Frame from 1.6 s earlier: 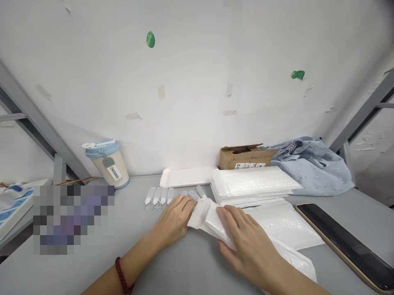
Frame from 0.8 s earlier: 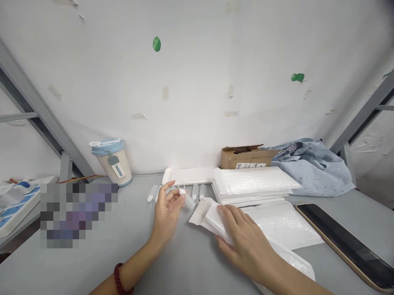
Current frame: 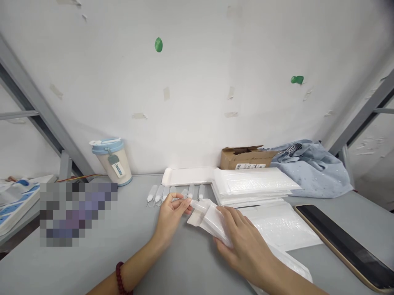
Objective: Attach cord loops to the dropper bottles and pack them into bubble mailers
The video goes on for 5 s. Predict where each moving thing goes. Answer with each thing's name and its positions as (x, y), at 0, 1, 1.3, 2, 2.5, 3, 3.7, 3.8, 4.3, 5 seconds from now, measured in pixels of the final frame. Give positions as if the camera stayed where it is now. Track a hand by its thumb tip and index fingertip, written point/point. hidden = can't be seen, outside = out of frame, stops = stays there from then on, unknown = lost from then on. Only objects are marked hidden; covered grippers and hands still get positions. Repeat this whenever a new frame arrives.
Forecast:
small dropper bottle with cord loop: (184, 193) (184, 193) (183, 192) (185, 192) (200, 212) hidden hidden hidden hidden hidden
small dropper bottle with cord loop: (191, 191) (191, 191) (191, 191) (191, 191) (191, 191) (191, 191) (190, 208) (199, 214) hidden hidden
left hand: (190, 197)/(183, 199) (203, 219)/(211, 211) (187, 205)/(192, 202) (177, 197)/(177, 198) (202, 226)/(217, 225) (190, 210)/(196, 200) (180, 200)/(182, 202) (190, 209)/(191, 209) (198, 215)/(201, 223) (190, 208)/(198, 200)
right hand: (222, 236)/(216, 212) (222, 239)/(213, 215) (221, 238)/(213, 213) (221, 238)/(214, 212) (220, 245)/(209, 218) (222, 237)/(214, 213) (221, 241)/(213, 214) (220, 245)/(211, 217) (220, 248)/(209, 218) (223, 238)/(216, 209)

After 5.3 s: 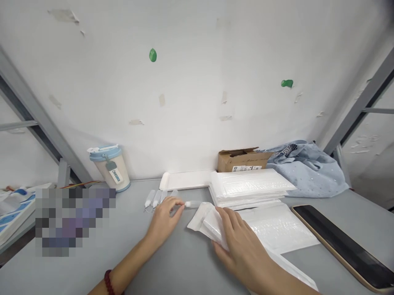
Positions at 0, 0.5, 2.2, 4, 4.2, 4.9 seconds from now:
white bubble mailer: (251, 250) (248, 250) (251, 253) (241, 266) (244, 262) (220, 259)
small dropper bottle with cord loop: (193, 204) (199, 218) hidden hidden hidden hidden
left hand: (184, 205)/(187, 205) (200, 220)/(197, 219) (196, 227)/(198, 228) unknown
right hand: (221, 239)/(213, 211) (219, 246)/(209, 215) (216, 247)/(208, 217) (215, 247)/(210, 213) (216, 244)/(214, 211) (218, 220)/(218, 201)

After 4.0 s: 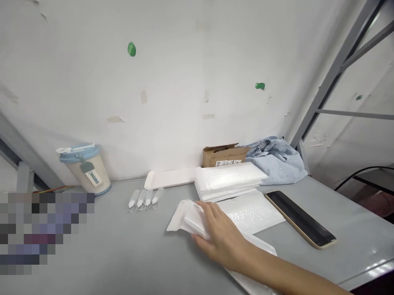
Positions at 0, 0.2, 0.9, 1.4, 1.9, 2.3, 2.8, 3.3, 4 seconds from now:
white bubble mailer: (223, 244) (226, 240) (205, 241) (205, 247) (254, 246) (260, 218) (248, 209) (248, 208) (252, 205)
right hand: (201, 233)/(196, 203) (202, 229)/(199, 201) (202, 208)/(203, 191) (200, 210)/(200, 212) unknown

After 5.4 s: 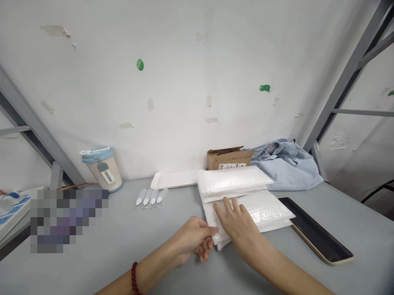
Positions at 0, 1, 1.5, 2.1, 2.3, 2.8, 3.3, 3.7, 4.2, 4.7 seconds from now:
white bubble mailer: (176, 178) (176, 178) (179, 177) (170, 174) (149, 184) (174, 230) (190, 227) (212, 248) (212, 241) (222, 238)
left hand: (223, 226)/(212, 242) (213, 217)/(208, 239) (175, 184)/(177, 189) (154, 176)/(156, 180) (144, 194)/(144, 202) (170, 255)/(163, 274) (158, 212)/(164, 210) (179, 233)/(178, 232) (177, 222)/(174, 236) (157, 206)/(159, 209)
right hand: (227, 218)/(216, 204) (237, 244)/(217, 204) (202, 237)/(200, 213) (200, 224)/(199, 209) (201, 224)/(193, 212) (199, 240)/(192, 241) (213, 234)/(202, 234) (197, 270)/(180, 227) (198, 240)/(183, 224) (201, 236)/(188, 222)

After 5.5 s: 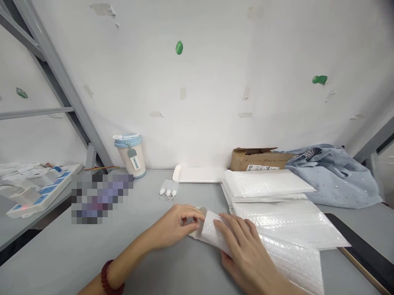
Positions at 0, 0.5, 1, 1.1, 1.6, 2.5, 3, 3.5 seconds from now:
white bubble mailer: (259, 247) (260, 246) (259, 247) (259, 249) (259, 249) (258, 253) (238, 254) (241, 256)
small dropper bottle with cord loop: (174, 188) (175, 189) (179, 191) (177, 191) (188, 211) hidden hidden hidden
left hand: (200, 222)/(206, 225) (174, 197)/(171, 200) (169, 196)/(171, 202) (169, 194)/(171, 194) (176, 207)/(175, 200) (202, 221)/(199, 214) (190, 223)/(180, 228) unknown
right hand: (232, 244)/(216, 223) (232, 242)/(218, 221) (232, 242)/(218, 222) (232, 243)/(218, 222) (232, 244)/(217, 223) (232, 249)/(216, 227) outside/(201, 248) (217, 289)/(200, 247)

